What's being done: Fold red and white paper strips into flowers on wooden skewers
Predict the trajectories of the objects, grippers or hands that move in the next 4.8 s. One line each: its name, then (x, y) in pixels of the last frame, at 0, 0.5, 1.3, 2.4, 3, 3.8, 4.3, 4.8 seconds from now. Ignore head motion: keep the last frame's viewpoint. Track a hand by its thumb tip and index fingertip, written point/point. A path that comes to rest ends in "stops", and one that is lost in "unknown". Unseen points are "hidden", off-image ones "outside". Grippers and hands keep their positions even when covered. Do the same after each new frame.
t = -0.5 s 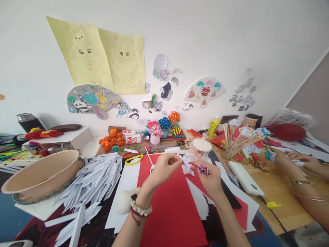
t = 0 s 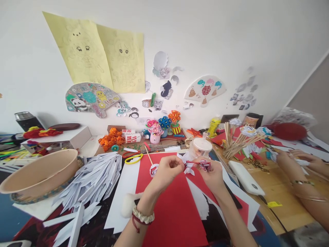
red and white folded paper flower: (205, 165) (211, 167) (199, 158) hidden (198, 162) (210, 160) (207, 161) (206, 158)
left hand: (185, 166)/(183, 170) (174, 165)/(176, 166) (178, 164)/(179, 167) (171, 171)/(179, 163) (184, 167)/(187, 170) (182, 165)/(184, 157) (190, 165)/(192, 166) (188, 167)/(189, 171)

